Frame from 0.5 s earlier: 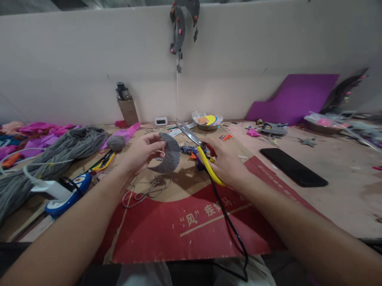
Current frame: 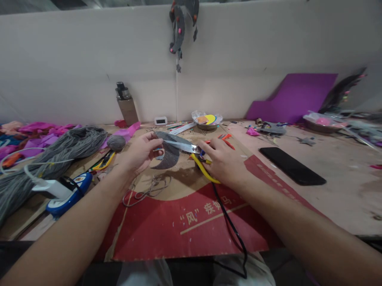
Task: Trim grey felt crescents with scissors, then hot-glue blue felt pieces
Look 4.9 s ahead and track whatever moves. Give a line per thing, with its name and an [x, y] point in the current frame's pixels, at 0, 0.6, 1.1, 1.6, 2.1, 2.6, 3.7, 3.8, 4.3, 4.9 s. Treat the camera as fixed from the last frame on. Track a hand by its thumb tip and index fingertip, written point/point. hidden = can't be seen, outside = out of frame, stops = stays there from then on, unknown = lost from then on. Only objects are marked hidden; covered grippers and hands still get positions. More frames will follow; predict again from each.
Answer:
scissors with yellow and red handles: [196, 151] [196, 151] [205, 136] [201, 135] [203, 136] [205, 136] [194, 150] stops
grey felt crescent: [171, 153] [170, 155] [177, 155] [186, 163] [187, 161] [186, 162] [171, 147] stops
left hand: [166, 140]/[163, 139] [165, 141]/[164, 135] [174, 146]/[167, 143] [185, 154]/[181, 150] [186, 155]/[183, 151] [185, 153]/[180, 150] [172, 141]/[167, 135] stops
right hand: [198, 156]/[196, 143] [198, 156]/[195, 144] [194, 148]/[199, 140] [188, 153]/[195, 138] [191, 154]/[195, 140] [193, 152]/[197, 139] [196, 161]/[194, 145] [196, 163]/[193, 147] [198, 161]/[194, 148] [196, 158]/[194, 146]

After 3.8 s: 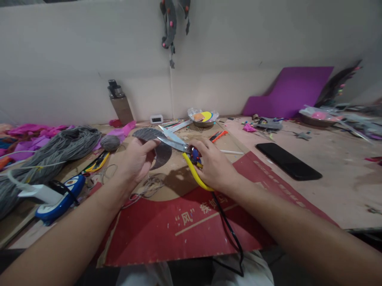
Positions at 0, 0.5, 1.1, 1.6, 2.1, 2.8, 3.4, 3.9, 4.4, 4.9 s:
scissors with yellow and red handles: [187, 151] [188, 151] [188, 149] [188, 150] [188, 150] [199, 136] [201, 134] stops
grey felt crescent: [162, 148] [164, 149] [164, 148] [164, 147] [162, 147] [164, 144] [176, 151] stops
left hand: [164, 141]/[159, 134] [165, 142]/[161, 135] [166, 142]/[161, 135] [165, 141]/[160, 135] [163, 140]/[158, 134] [168, 144]/[165, 140] [184, 156]/[182, 153] stops
right hand: [191, 162]/[188, 146] [193, 160]/[188, 147] [191, 157]/[189, 145] [193, 157]/[189, 146] [193, 159]/[189, 147] [187, 148]/[192, 140] [185, 151]/[191, 138] stops

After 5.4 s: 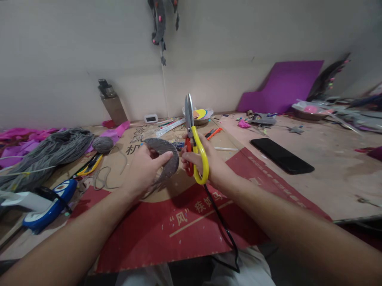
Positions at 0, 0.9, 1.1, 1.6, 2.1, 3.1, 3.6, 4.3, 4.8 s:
scissors with yellow and red handles: [193, 134] [184, 150] [184, 150] [184, 149] [185, 150] [186, 142] [193, 136] [184, 152] [182, 153]
grey felt crescent: [169, 150] [150, 145] [151, 145] [154, 147] [154, 147] [167, 150] [174, 150] [158, 135] [161, 134]
left hand: [174, 151]/[169, 146] [150, 139]/[145, 135] [151, 140]/[146, 138] [152, 139]/[148, 138] [151, 139]/[146, 137] [167, 147]/[165, 143] [158, 145]/[157, 146] [145, 142]/[145, 140] [146, 140]/[146, 141]
right hand: [182, 154]/[186, 138] [188, 156]/[185, 146] [187, 156]/[186, 146] [189, 154]/[187, 147] [188, 154]/[187, 145] [174, 154]/[178, 145] [180, 151]/[184, 140] [190, 157]/[183, 147] [187, 157]/[184, 149]

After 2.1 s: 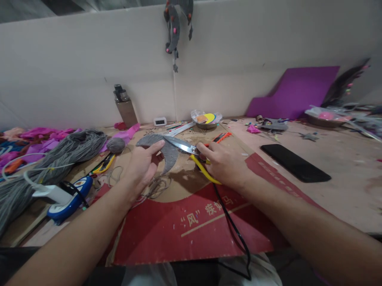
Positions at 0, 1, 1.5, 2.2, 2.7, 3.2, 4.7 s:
scissors with yellow and red handles: [195, 152] [198, 144] [205, 139] [195, 154] [192, 155] [192, 154] [211, 133]
grey felt crescent: [167, 148] [180, 151] [185, 152] [170, 137] [173, 136] [172, 136] [184, 145]
left hand: [165, 141]/[160, 139] [180, 148]/[177, 145] [171, 146]/[170, 147] [158, 143]/[157, 141] [158, 142]/[159, 142] [158, 142]/[159, 143] [178, 153]/[178, 151]
right hand: [199, 156]/[197, 148] [187, 156]/[190, 147] [192, 152]/[195, 142] [201, 160]/[193, 149] [197, 159]/[194, 151] [196, 160]/[194, 149] [199, 149]/[199, 137]

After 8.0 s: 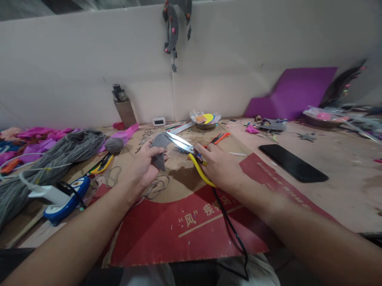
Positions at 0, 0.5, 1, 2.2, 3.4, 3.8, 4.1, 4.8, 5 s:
scissors with yellow and red handles: [193, 151] [197, 148] [191, 153] [192, 153] [192, 154] [192, 153] [193, 153] [214, 131] [215, 131]
grey felt crescent: [164, 140] [164, 140] [163, 141] [168, 139] [166, 134] [166, 134] [166, 134] [179, 141] [183, 145]
left hand: [166, 150]/[160, 140] [167, 150]/[161, 141] [168, 149]/[162, 139] [166, 149]/[161, 137] [159, 145]/[156, 138] [159, 144]/[154, 138] [160, 144]/[155, 138] [173, 156]/[172, 145] [177, 158]/[175, 147]
right hand: [199, 156]/[196, 148] [197, 157]/[194, 145] [196, 161]/[192, 151] [198, 159]/[195, 150] [196, 160]/[194, 149] [197, 158]/[195, 149] [198, 159]/[196, 152] [203, 137]/[204, 134] [200, 144]/[201, 134]

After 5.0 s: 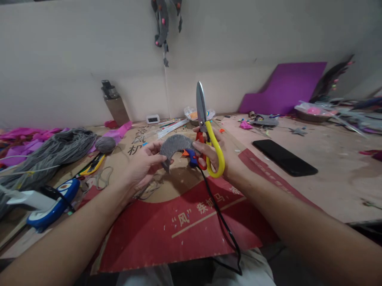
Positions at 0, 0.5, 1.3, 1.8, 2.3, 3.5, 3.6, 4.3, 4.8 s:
scissors with yellow and red handles: [207, 128] [194, 141] [186, 148] [186, 148] [187, 147] [186, 149] stops
grey felt crescent: [175, 143] [155, 141] [152, 142] stops
left hand: [169, 157]/[167, 146] [162, 147]/[157, 142] stops
right hand: [192, 142]/[194, 132] [187, 151]/[189, 137] [190, 157]/[188, 143] [190, 154]/[189, 144] [192, 153]/[190, 143] [192, 156]/[188, 145] stops

